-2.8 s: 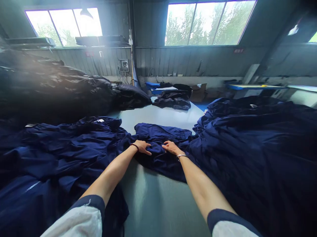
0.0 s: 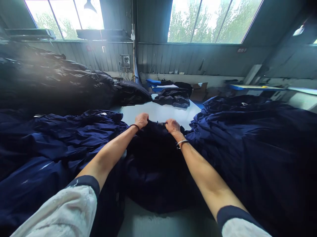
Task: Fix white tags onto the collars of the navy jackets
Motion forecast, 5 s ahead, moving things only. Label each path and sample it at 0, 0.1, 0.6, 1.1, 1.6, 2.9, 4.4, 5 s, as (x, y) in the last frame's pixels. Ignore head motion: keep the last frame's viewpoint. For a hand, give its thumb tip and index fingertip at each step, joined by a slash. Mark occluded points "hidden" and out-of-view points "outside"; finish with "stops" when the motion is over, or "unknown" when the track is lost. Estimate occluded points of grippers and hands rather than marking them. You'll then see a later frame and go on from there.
navy hooded jacket: (157, 167) (156, 164) (155, 168) (155, 175) (154, 167) (156, 188) stops
white tag: hidden (159, 123) (152, 127) (153, 133) (154, 133) (157, 147) (157, 146) (157, 149)
left hand: (146, 124)/(148, 121) (146, 122)/(147, 113) (149, 146)/(148, 141) (146, 140)/(144, 141) (154, 139)/(152, 135) (153, 148)/(154, 147) stops
right hand: (165, 125)/(163, 124) (165, 122)/(165, 114) (162, 143)/(164, 143) unknown

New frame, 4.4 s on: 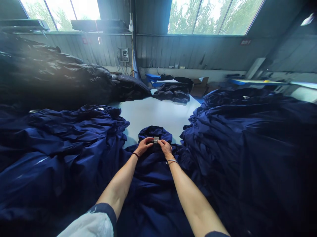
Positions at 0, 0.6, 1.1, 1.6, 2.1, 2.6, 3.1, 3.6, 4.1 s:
white tag: (156, 140) (156, 144) (156, 147) (156, 146) stops
left hand: (153, 144)/(154, 139) (153, 145)/(154, 140) (154, 143)/(155, 142) (154, 142)/(154, 142) (154, 142)/(154, 142) (152, 139)/(153, 144) (155, 145)/(154, 147) stops

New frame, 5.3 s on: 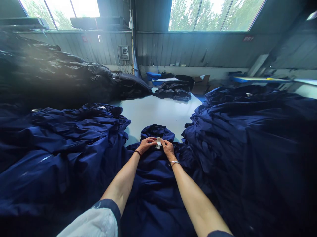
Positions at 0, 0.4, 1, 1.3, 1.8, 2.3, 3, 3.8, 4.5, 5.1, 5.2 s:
white tag: (158, 142) (159, 139) (158, 143) (157, 143) (157, 143) (157, 142) (158, 140) (158, 138) (159, 136) (160, 139) (161, 140)
left hand: (156, 143)/(156, 144) (156, 146)/(156, 139) (153, 143)/(156, 144) (156, 142)/(155, 144) (156, 143)/(156, 145) (156, 143)/(156, 145) (156, 141)/(156, 143) (156, 145)/(157, 143) (149, 158)/(145, 139) (150, 151)/(148, 145) (149, 151)/(149, 143)
right hand: (161, 139)/(159, 143) (160, 140)/(159, 142) (161, 140)/(159, 143) (159, 141)/(159, 142) (158, 142)/(160, 142) (160, 140)/(159, 143) (159, 142)/(159, 142) (162, 140)/(161, 138) (164, 152)/(168, 140) (169, 150)/(169, 146) (169, 150)/(168, 144)

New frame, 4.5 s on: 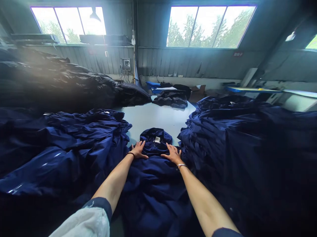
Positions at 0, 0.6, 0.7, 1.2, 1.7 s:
white tag: (158, 140) (159, 142) (159, 143) (160, 146) (159, 148)
left hand: (148, 160)/(145, 142) (149, 153)/(147, 148) (149, 153)/(149, 146) (152, 154)/(155, 154) (154, 154)/(155, 151)
right hand: (162, 154)/(166, 144) (167, 153)/(167, 149) (167, 153)/(166, 147) (165, 153)/(162, 151) (163, 155)/(161, 151)

